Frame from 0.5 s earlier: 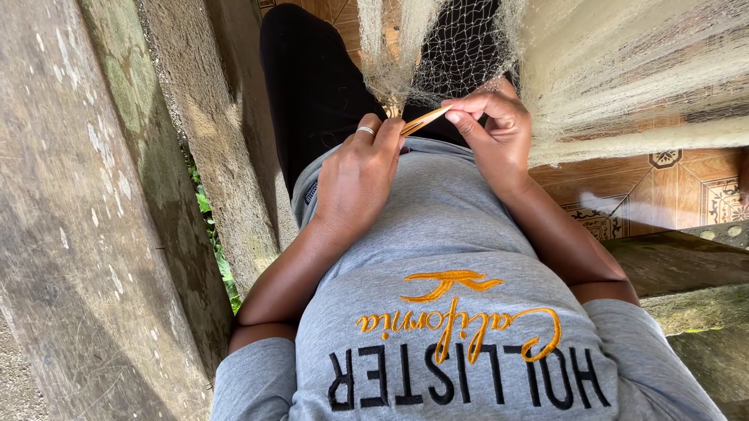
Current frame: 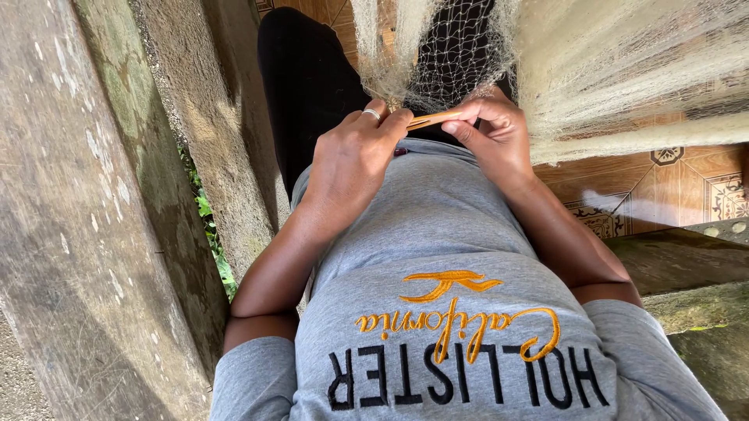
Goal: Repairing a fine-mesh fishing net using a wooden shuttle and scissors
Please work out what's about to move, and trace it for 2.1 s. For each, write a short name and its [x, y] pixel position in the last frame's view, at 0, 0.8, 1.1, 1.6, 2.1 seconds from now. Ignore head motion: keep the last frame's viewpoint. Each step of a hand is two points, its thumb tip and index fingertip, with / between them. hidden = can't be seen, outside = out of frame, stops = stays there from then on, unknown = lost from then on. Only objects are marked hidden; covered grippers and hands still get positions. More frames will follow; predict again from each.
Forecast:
wooden netting shuttle: [426, 120] [450, 128] [441, 129] [439, 195] [433, 182]
left hand: [394, 129]/[408, 121] [430, 124]/[462, 112] [448, 135]/[455, 140] [451, 208]/[451, 176] [434, 194]/[415, 176]
right hand: [441, 125]/[445, 118] [430, 135]/[443, 135] [424, 133]/[430, 132] [436, 131]/[435, 117] [452, 134]/[444, 122]

